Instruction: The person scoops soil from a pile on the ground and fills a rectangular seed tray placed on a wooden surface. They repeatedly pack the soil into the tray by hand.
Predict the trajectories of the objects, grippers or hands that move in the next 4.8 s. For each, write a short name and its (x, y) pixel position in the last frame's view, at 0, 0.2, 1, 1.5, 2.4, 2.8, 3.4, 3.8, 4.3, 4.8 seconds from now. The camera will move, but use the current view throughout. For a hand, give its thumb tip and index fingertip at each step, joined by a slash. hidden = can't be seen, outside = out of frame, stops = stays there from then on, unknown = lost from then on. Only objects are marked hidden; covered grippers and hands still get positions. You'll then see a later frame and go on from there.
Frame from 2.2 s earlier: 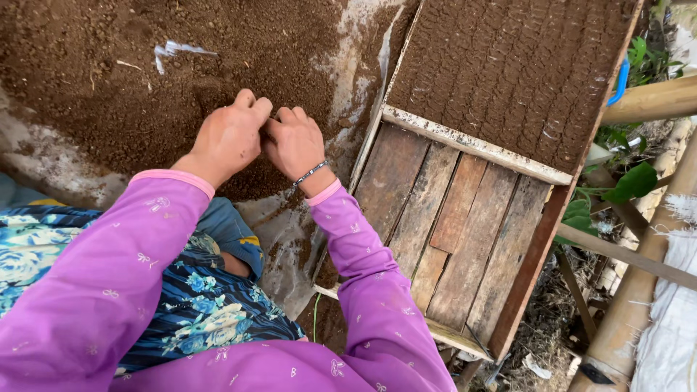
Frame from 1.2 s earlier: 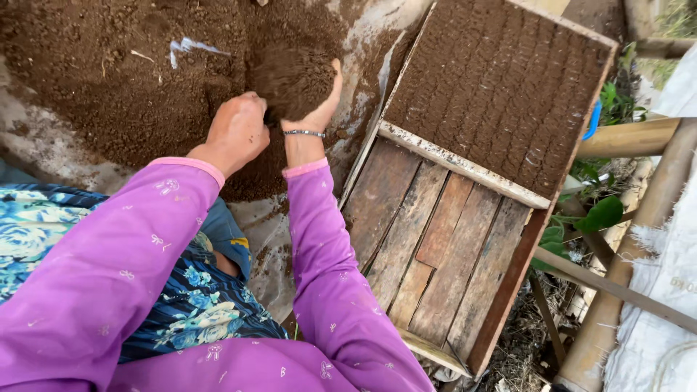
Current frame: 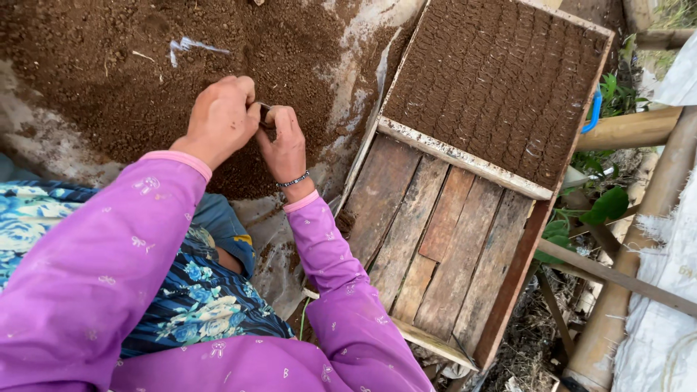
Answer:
small clear plastic seedling bag: hidden hidden hidden hidden hidden hidden (224, 52) (240, 57) hidden hidden
left hand: (255, 111)/(248, 113) (261, 115)/(244, 100) (243, 118)/(241, 120) (240, 117)/(238, 117) unknown
right hand: (261, 132)/(269, 131) (258, 129)/(269, 128) (274, 108)/(268, 90) (266, 119)/(265, 98) (349, 220)/(342, 208) (321, 160)/(321, 158) (225, 60)/(246, 72) (250, 66)/(253, 63) (247, 110)/(252, 100) (265, 116)/(271, 113)

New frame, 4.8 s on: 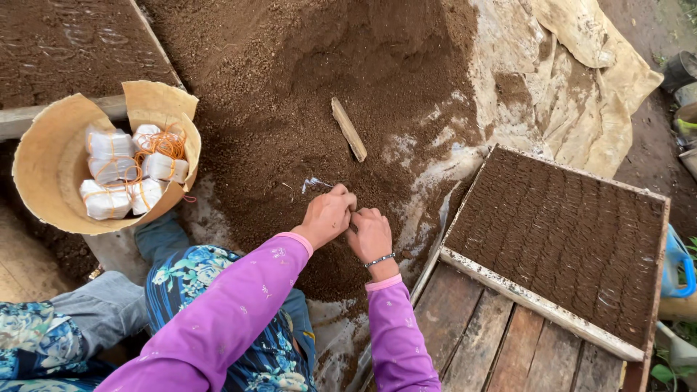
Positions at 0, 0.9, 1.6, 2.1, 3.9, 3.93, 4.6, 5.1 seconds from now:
small clear plastic seedling bag: hidden hidden hidden hidden hidden hidden (325, 191) (346, 205)
left hand: (350, 216)/(350, 217) (341, 227)/(348, 238) (330, 246)/(330, 241) (331, 235)/(342, 232) (323, 194)/(316, 192) (321, 195)/(319, 192) (310, 203)/(320, 174) (334, 203)/(326, 213)
right hand: (349, 234)/(353, 232) (362, 267)/(374, 269) (403, 211)/(387, 200) (336, 243)/(335, 234) (396, 307)/(407, 299) (389, 291)/(396, 283) (324, 202)/(330, 206) (342, 213)/(351, 215)

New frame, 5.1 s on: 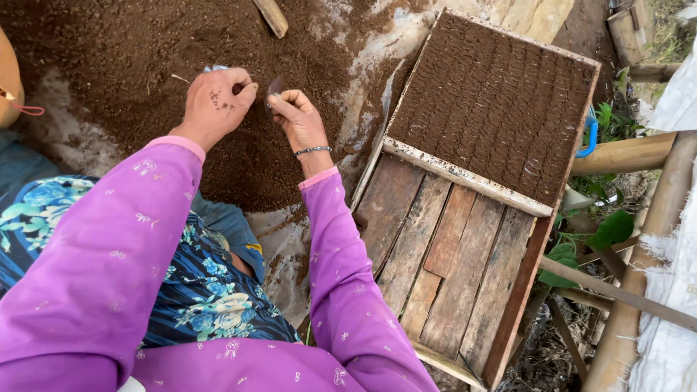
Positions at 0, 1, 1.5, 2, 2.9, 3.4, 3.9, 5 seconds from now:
small clear plastic seedling bag: (272, 90) (272, 128) (274, 132) (275, 131) (269, 123) (299, 149) hidden hidden
left hand: (256, 89)/(249, 103) (261, 133)/(262, 137) (262, 133)/(277, 136) (266, 140)/(260, 150) (261, 125)/(256, 122) (256, 118)/(267, 108) (242, 78)/(239, 67) (260, 90)/(252, 94)
right hand: (269, 101)/(281, 103) (272, 150)/(269, 142) (303, 78)/(298, 78) (292, 119)/(293, 107) (286, 131)/(284, 115) (302, 164)/(305, 144) (352, 213)/(357, 213) (258, 103)/(269, 98)

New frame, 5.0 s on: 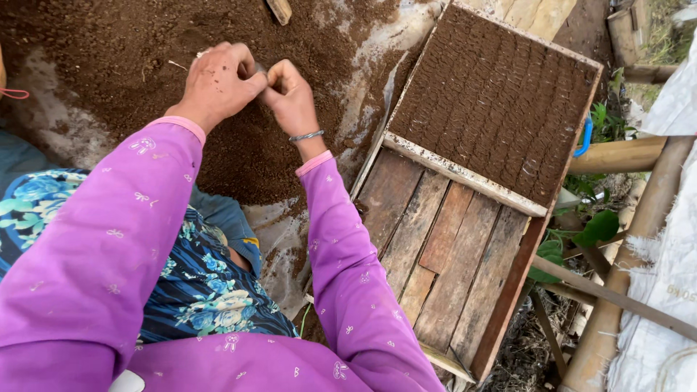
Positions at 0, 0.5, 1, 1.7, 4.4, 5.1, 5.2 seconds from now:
small clear plastic seedling bag: (262, 76) (263, 108) (264, 135) (270, 127) hidden hidden hidden
left hand: (262, 81)/(253, 85) (269, 111)/(274, 108) (248, 126)/(265, 140) (264, 140)/(265, 135) unknown
right hand: (259, 95)/(272, 90) (282, 132)/(285, 125) (280, 132)/(292, 133) (313, 107)/(303, 95) (344, 186)/(351, 191) (230, 69)/(248, 75) (228, 71)/(249, 76)

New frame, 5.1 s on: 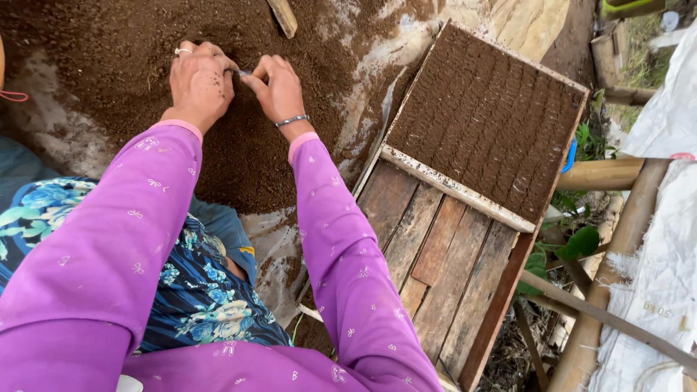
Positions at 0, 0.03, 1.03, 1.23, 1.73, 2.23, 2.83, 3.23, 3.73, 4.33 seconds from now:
small clear plastic seedling bag: (242, 73) (242, 74) (266, 134) (257, 117) (284, 165) (311, 143) (285, 145) (279, 142) (271, 137) (266, 134)
left hand: (230, 75)/(239, 71) (232, 75)/(239, 71) (251, 128)/(261, 127) (235, 116)/(239, 127) (234, 138)/(293, 168) (288, 139)/(314, 156) (275, 146)/(287, 145) (279, 157)/(276, 149) (274, 144)/(265, 133) (260, 141)/(253, 141)
right hand: (236, 75)/(255, 83) (235, 78)/(256, 84) (268, 151)/(269, 139) (281, 162)/(273, 147) (274, 311)/(240, 293) (240, 216)/(245, 212) (314, 100)/(305, 102) (325, 114)/(316, 102) (274, 158)/(278, 153) (320, 108)/(306, 117)

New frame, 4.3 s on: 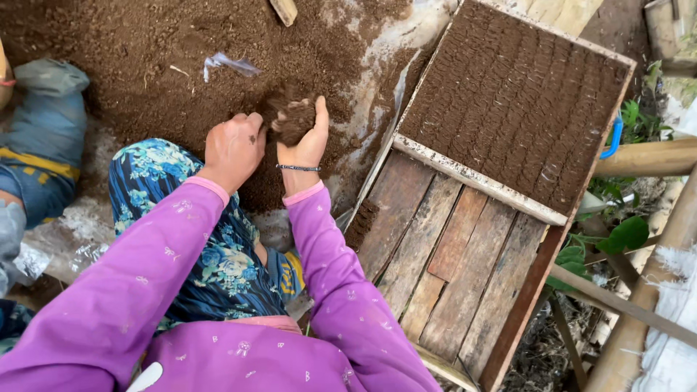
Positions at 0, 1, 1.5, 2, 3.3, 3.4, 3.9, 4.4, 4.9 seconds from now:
small clear plastic seedling bag: (267, 131) (266, 143) (270, 137) (271, 135) (342, 171) (378, 187) hidden hidden hidden
left hand: (260, 137)/(254, 138) (258, 134)/(253, 140) (261, 134)/(256, 140) (265, 141)/(259, 144) (288, 148)/(280, 154) (277, 123)/(272, 128) (203, 87)/(213, 104) (235, 78)/(247, 69) (250, 93)/(241, 96)
right hand: (318, 101)/(305, 110) (275, 157)/(269, 138) (276, 89)/(283, 85) (269, 144)/(270, 129) (343, 188)/(341, 172) (379, 194)/(373, 181) (363, 201)/(369, 199) (240, 70)/(246, 75) (261, 104)/(269, 106)

